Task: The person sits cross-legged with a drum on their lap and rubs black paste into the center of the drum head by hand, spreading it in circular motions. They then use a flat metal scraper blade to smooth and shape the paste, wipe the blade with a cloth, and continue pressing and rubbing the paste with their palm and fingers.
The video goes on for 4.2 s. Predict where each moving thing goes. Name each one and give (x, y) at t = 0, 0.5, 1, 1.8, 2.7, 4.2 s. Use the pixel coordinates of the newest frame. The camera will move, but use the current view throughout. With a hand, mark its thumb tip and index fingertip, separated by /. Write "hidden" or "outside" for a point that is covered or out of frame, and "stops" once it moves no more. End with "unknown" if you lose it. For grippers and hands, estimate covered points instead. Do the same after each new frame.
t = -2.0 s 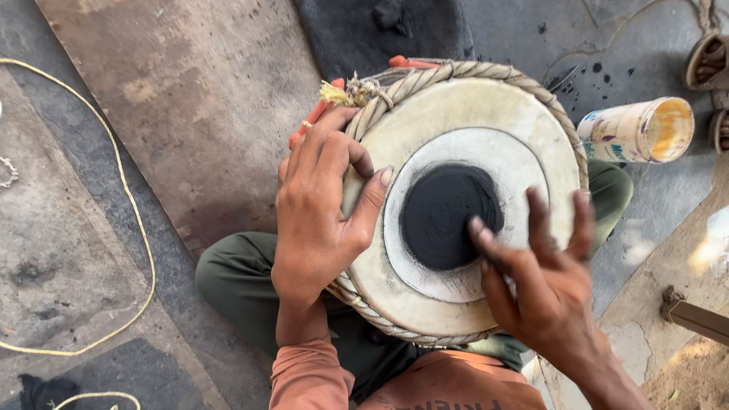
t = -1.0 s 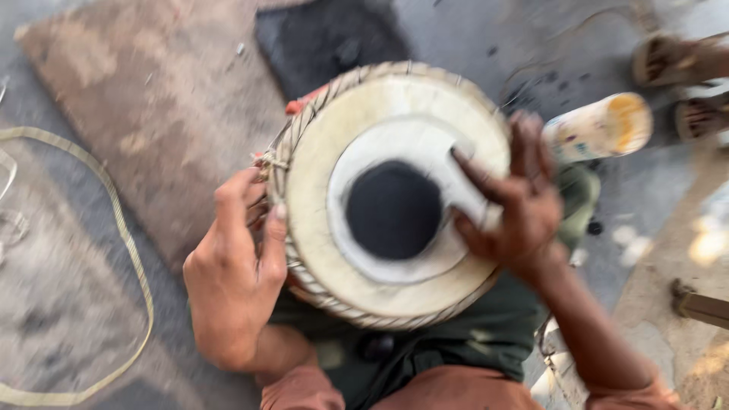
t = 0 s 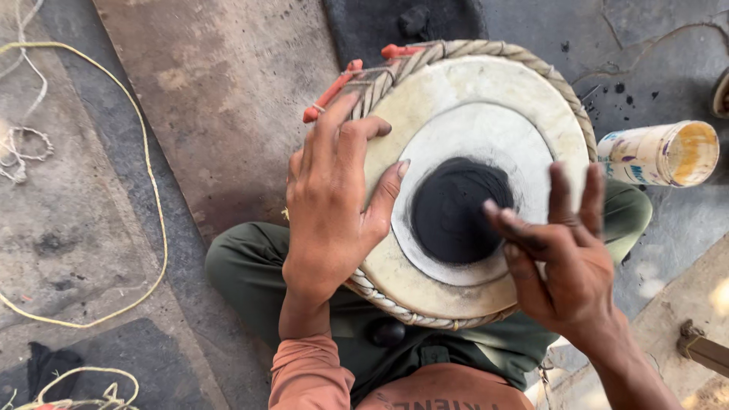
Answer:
left hand: (400, 168)/(379, 130) (403, 169)/(382, 135) (404, 170)/(383, 135) (404, 173)/(387, 139) (406, 174)/(390, 145) (400, 171)/(390, 145)
right hand: (506, 229)/(501, 209) (475, 215)/(467, 189) (509, 212)/(508, 190) (479, 253)/(460, 232) (498, 259)/(484, 236) (492, 206)/(474, 178)

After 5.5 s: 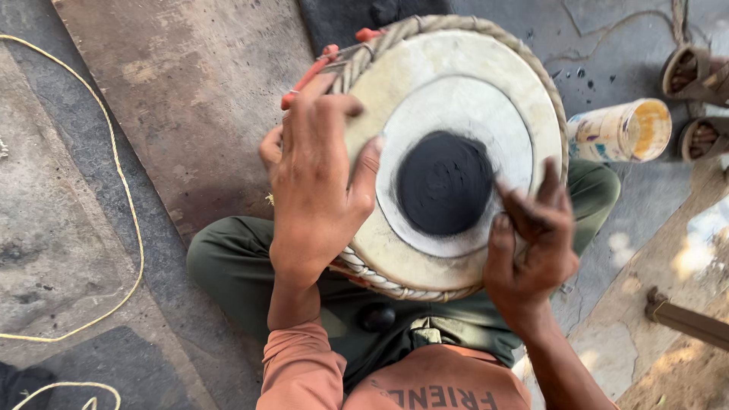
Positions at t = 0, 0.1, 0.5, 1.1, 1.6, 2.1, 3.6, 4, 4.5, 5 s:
tabla drum with black center: (444, 159) (440, 156) (440, 157) (438, 155) (437, 156) (438, 157) (446, 160) (445, 168) (431, 171) (434, 164)
flat metal scraper blade: hidden hidden hidden hidden hidden hidden (534, 90) (534, 90) (482, 87) (555, 31)
left hand: (376, 146)/(358, 114) (353, 147)/(325, 109) (389, 144)/(350, 78) (379, 155)/(356, 113) (380, 152)/(364, 117) (374, 153)/(360, 119) (325, 132)/(307, 93) (317, 144)/(277, 93) (315, 145)/(270, 91) (210, 152)/(178, 144)
right hand: (514, 213)/(531, 194) (537, 198)/(585, 172) (498, 214)/(482, 194) (484, 186)/(467, 155) (463, 205)/(441, 183) (472, 228)/(456, 204) (509, 312)/(525, 220) (516, 258)/(533, 209) (477, 85)/(476, 73) (542, 32)/(553, 29)

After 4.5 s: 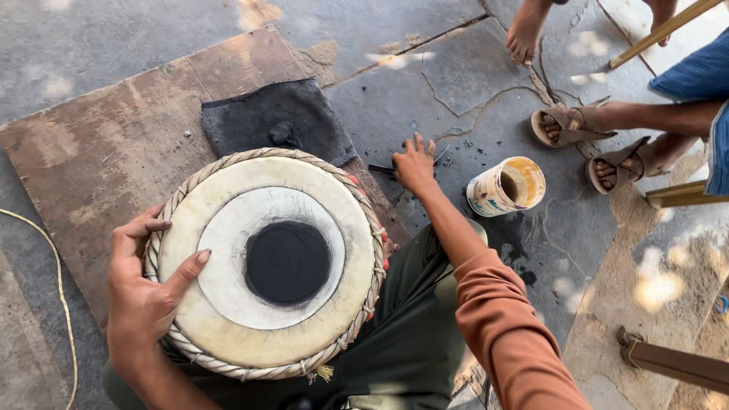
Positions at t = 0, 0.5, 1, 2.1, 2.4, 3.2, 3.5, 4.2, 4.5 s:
flat metal scraper blade: (399, 171) (427, 123) (434, 122) (505, 259) (511, 293) (552, 319) (497, 274) (506, 126) (412, 116)
left hand: (207, 253)/(163, 219) (138, 272)/(110, 271) (128, 291)/(104, 293) (444, 313)/(436, 288) (487, 302)/(460, 281) (482, 330)/(440, 319) (457, 325)/(412, 324) outside outside
right hand: (395, 169)/(392, 161) (419, 125)/(428, 121) (482, 141)/(471, 136) (505, 260)/(501, 242) (511, 296)/(491, 284) (517, 346)/(505, 303) (452, 336)/(458, 332) (472, 173)/(469, 162) (410, 147)/(409, 143)

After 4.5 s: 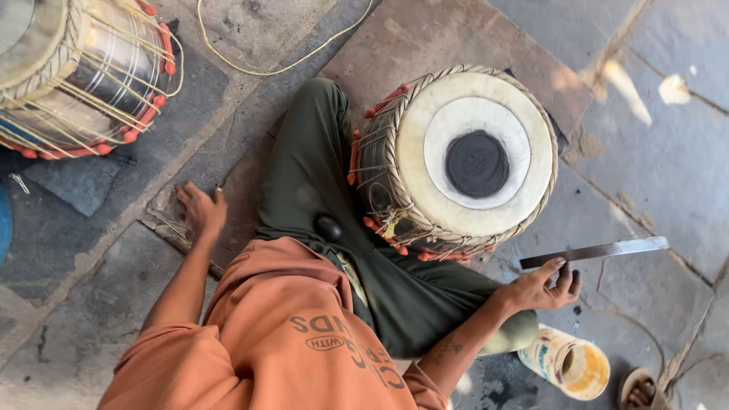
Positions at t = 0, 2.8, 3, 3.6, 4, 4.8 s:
flat metal scraper blade: (595, 252) hidden outside outside outside outside
crumpled beige cloth: hidden hidden hidden (312, 207) (451, 342) (457, 339)
left hand: (222, 183)/(184, 173) outside (467, 10)/outside (349, 268)/(372, 254) (417, 385)/(453, 365) (461, 393)/(476, 377)

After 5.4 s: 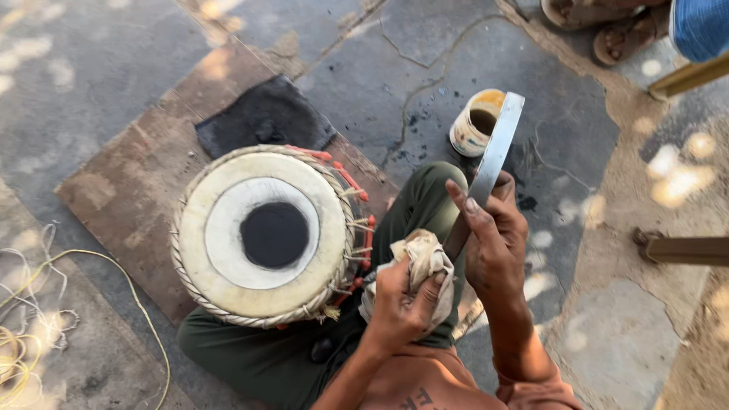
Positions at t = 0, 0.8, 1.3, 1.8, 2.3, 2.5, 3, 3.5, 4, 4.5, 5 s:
flat metal scraper blade: (486, 177) (433, 199) (458, 230) (511, 194) (448, 239) (499, 207) (511, 235) (499, 264) (488, 183) (446, 205) (460, 176)
crumpled beige cloth: (412, 273) (424, 237) (437, 211) (412, 198) (417, 169) (388, 129) (436, 198) (397, 143) (378, 165) stops
left hand: (438, 280)/(435, 271) (447, 222)/(448, 214) (435, 161)/(437, 164) (451, 198)/(458, 196) (425, 138)/(432, 141) (398, 131)/(403, 132) (479, 212)/(481, 206) (410, 117)/(412, 118) (438, 233)/(450, 239) (421, 245)/(426, 257) (412, 235)/(413, 243)
right hand: (478, 193)/(462, 184) (454, 259)/(454, 247) (465, 294)/(462, 281) (495, 261)/(496, 247) (451, 287)/(452, 282) (489, 269)/(479, 270) (514, 271)/(517, 289) (493, 291)/(499, 307) (471, 237)/(458, 242) (444, 232)/(431, 205) (449, 219)/(439, 178)

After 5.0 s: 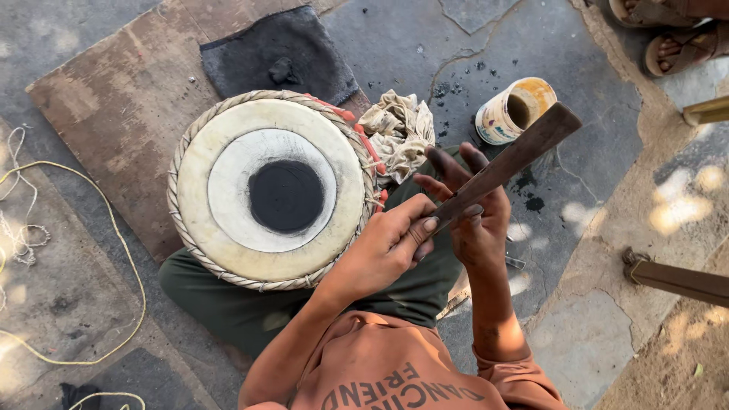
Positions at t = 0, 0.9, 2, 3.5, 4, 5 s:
flat metal scraper blade: (499, 171) (512, 192) (528, 197) (490, 194) (491, 184) (248, 155)
left hand: (434, 223)/(433, 230) (436, 233)/(433, 239) (425, 228)/(432, 213) (286, 27)/(271, 30) unknown
right hand: (476, 214)/(471, 165) (490, 222)/(528, 165) (479, 212)/(491, 206) (493, 198)/(499, 196) (491, 188)/(509, 177) (379, 224)/(386, 193)

